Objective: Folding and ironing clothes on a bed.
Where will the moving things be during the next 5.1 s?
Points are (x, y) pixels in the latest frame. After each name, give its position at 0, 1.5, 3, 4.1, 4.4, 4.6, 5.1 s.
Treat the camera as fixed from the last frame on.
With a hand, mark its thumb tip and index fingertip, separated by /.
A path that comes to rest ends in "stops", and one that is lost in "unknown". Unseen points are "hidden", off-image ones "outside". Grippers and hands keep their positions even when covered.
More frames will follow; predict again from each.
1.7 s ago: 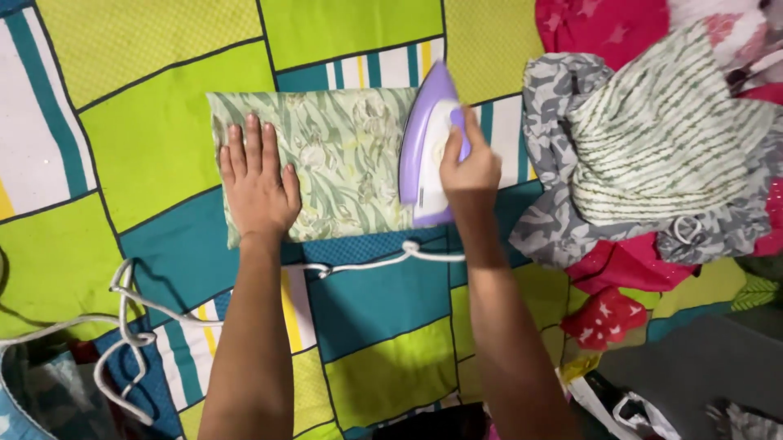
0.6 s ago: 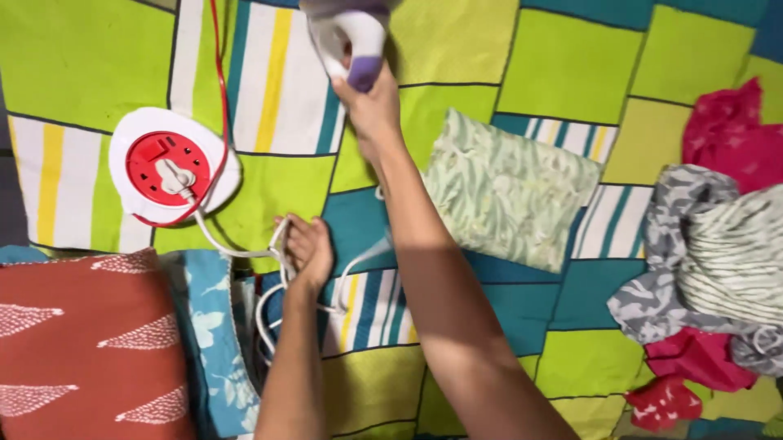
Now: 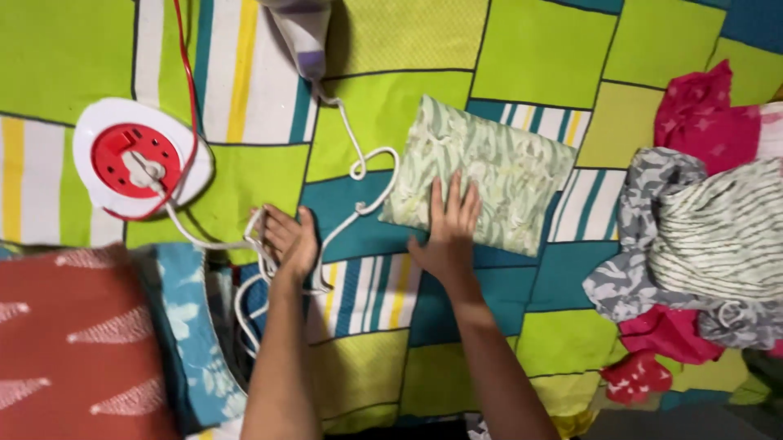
green leaf-print garment: (480, 175) (465, 343) (461, 202) (449, 229) (432, 267) (444, 326) (402, 386)
left hand: (303, 210)/(264, 208) outside/(452, 389) (448, 157)/(438, 154) (454, 237)/(439, 207) (432, 305)/(450, 270) (443, 355)/(464, 311) outside/(393, 435)
right hand: (416, 227)/(434, 174) (547, 377)/(536, 325) (437, 301)/(436, 293) (491, 248)/(500, 227) (442, 338)/(457, 292) outside outside

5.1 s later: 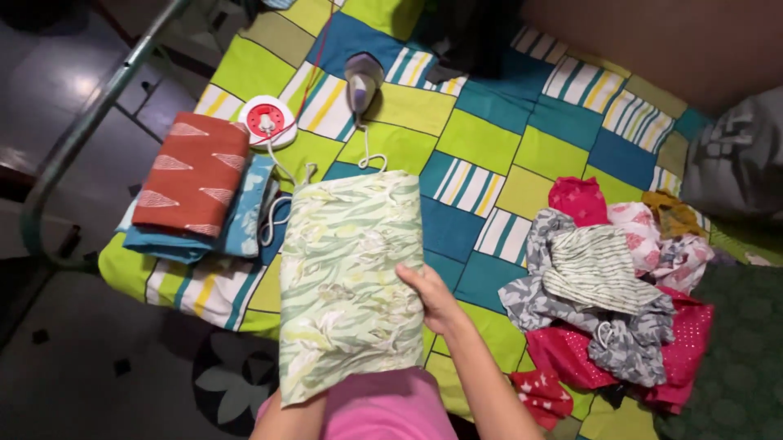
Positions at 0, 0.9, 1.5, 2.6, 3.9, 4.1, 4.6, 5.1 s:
green leaf-print garment: (351, 281) (233, 185) (230, 198) (201, 179) stops
white pants with green stripes: (597, 268) (597, 268) (597, 268) (597, 268) (598, 257) (556, 260) (454, 236) (420, 208)
left hand: (314, 272)/(339, 244) (98, 192)/(152, 176) (125, 197)/(151, 199) (338, 260)/(338, 236) (526, 272)/(509, 267) (505, 265)/(500, 263) (432, 224)/(450, 223) (415, 221)/(416, 221)
right hand: (400, 266)/(394, 250) (208, 183)/(227, 172) (211, 198)/(242, 191) (360, 289)/(380, 277) (520, 293)/(530, 274) (493, 298)/(507, 281) (472, 261)/(447, 256) (418, 241)/(426, 231)

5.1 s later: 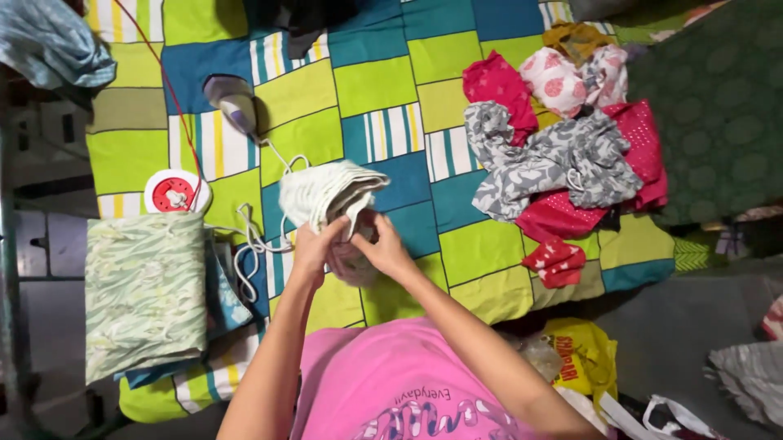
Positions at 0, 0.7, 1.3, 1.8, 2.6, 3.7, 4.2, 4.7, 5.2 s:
white pants with green stripes: (333, 205) (344, 214) (379, 203) (360, 226) (342, 229) (351, 216) (374, 191) (371, 209) (363, 211)
left hand: (339, 219)/(343, 216) (312, 197)/(324, 191) (372, 245)/(350, 239) (351, 211)/(349, 221) (339, 221)/(347, 232) (299, 160)/(338, 153) (359, 208)/(374, 205) (378, 198)/(378, 188) (376, 212)/(373, 196)
right hand: (358, 231)/(361, 217) (369, 252)/(368, 241) (400, 204)/(392, 190) (367, 252)/(391, 211) (370, 219)/(362, 199) (381, 198)/(360, 193) (401, 166)/(386, 152) (399, 188)/(386, 188) (384, 226)/(399, 164)

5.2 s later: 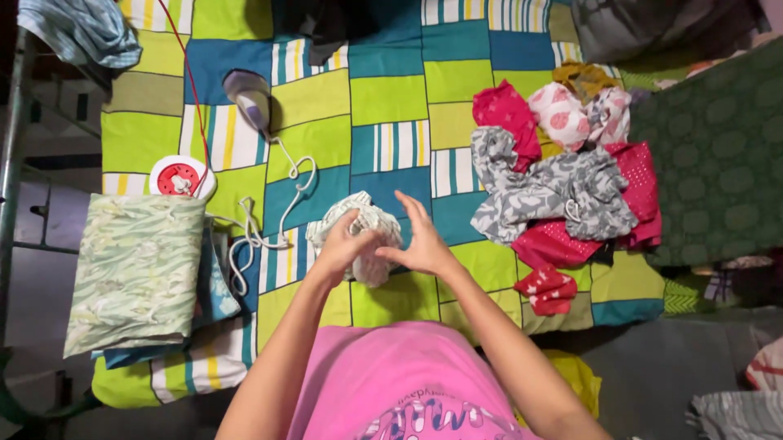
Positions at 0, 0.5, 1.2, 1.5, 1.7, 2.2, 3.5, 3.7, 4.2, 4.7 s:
purple and white iron: (248, 98) (248, 98) (248, 98) (248, 98) (248, 98) (248, 98) (248, 98) (248, 98) (248, 98) (270, 115)
white pants with green stripes: (358, 232) (385, 241) (349, 239) (360, 239) (342, 78) outside (329, 187) (328, 186) (312, 152) (312, 152)
left hand: (372, 236)/(370, 219) (364, 245)/(350, 211) (299, 272)/(276, 240) (304, 205)/(301, 208) outside outside (341, 270)/(319, 244) (355, 283)/(324, 251) (332, 274)/(323, 256) (349, 286)/(323, 264)
right hand: (378, 251)/(399, 191) (411, 248)/(401, 227) (439, 268)/(414, 248) (427, 213)/(427, 212) outside outside (356, 281)/(361, 266) (354, 267)/(364, 255) (257, 159)/(266, 144) (308, 108)/(298, 111)

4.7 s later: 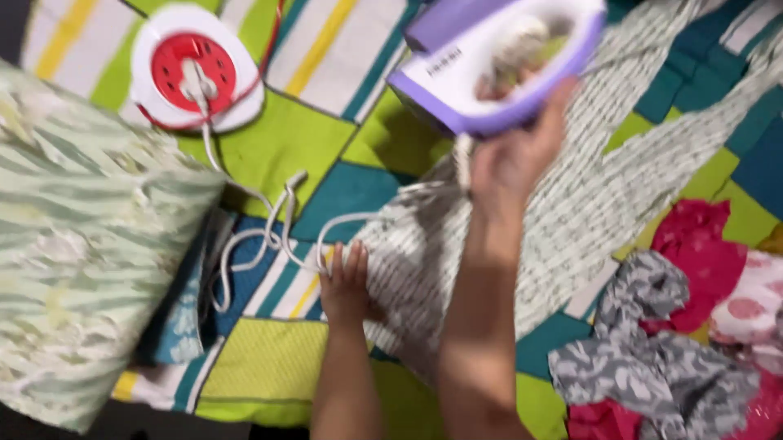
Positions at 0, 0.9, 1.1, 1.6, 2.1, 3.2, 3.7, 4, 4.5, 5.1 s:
purple and white iron: (502, 61) (448, 242) (419, 280) (422, 244) (414, 238) (485, 205) (434, 226) (435, 238) (432, 233) (429, 204)
white pants with green stripes: (551, 220) (551, 220) (551, 220) (551, 220) (551, 220) (551, 220) (551, 220) (507, 191) (507, 219) (475, 267)
left hand: (374, 293)/(363, 249) (372, 329)/(354, 249) (346, 330)/(346, 262) (331, 271)/(346, 247) (288, 71)/(236, 37) (377, 236)/(385, 203) (366, 233)/(363, 209) (411, 192)/(405, 190) (413, 184)/(407, 184) (356, 188)/(349, 195)
right hand: (565, 93)/(537, 72) (464, 234)/(484, 223) (431, 269)/(453, 259) (441, 240)/(463, 229) (433, 235)/(450, 225) (497, 206)/(524, 199) (439, 236)/(463, 222) (437, 254)/(464, 241) (432, 250)/(459, 235) (416, 215)/(445, 198)

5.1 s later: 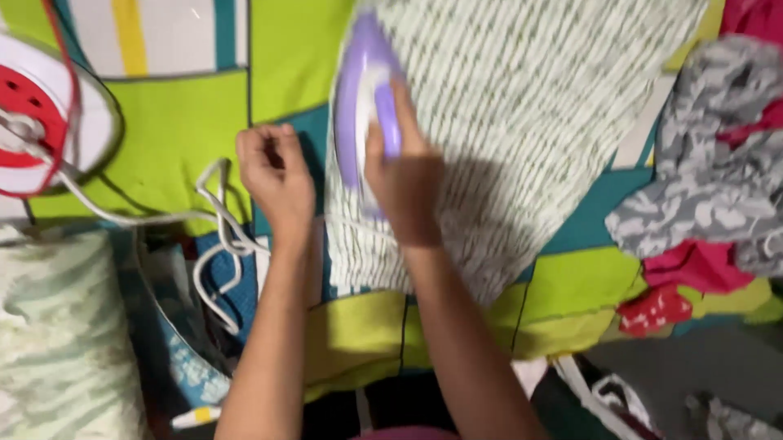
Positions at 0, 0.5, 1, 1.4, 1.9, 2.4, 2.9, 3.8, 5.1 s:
purple and white iron: (369, 110) (397, 283) (510, 225) (609, 168) (597, 223) (580, 268) (643, 128) outside outside
left hand: (286, 126)/(285, 139) (364, 158)/(356, 118) (401, 192)/(386, 151) (436, 205)/(436, 167) (414, 192)/(394, 155) (451, 189)/(445, 147) (412, 165)/(385, 122) (226, 199)/(211, 170) (375, 79)/(311, 44)
right hand: (376, 124)/(401, 82) (401, 282)/(417, 251) (518, 219)/(542, 194) (607, 164)/(633, 141) (586, 227)/(614, 204) (571, 267)/(591, 245) (655, 118)/(687, 102) (237, 5)/outside (482, 184)/(532, 177)

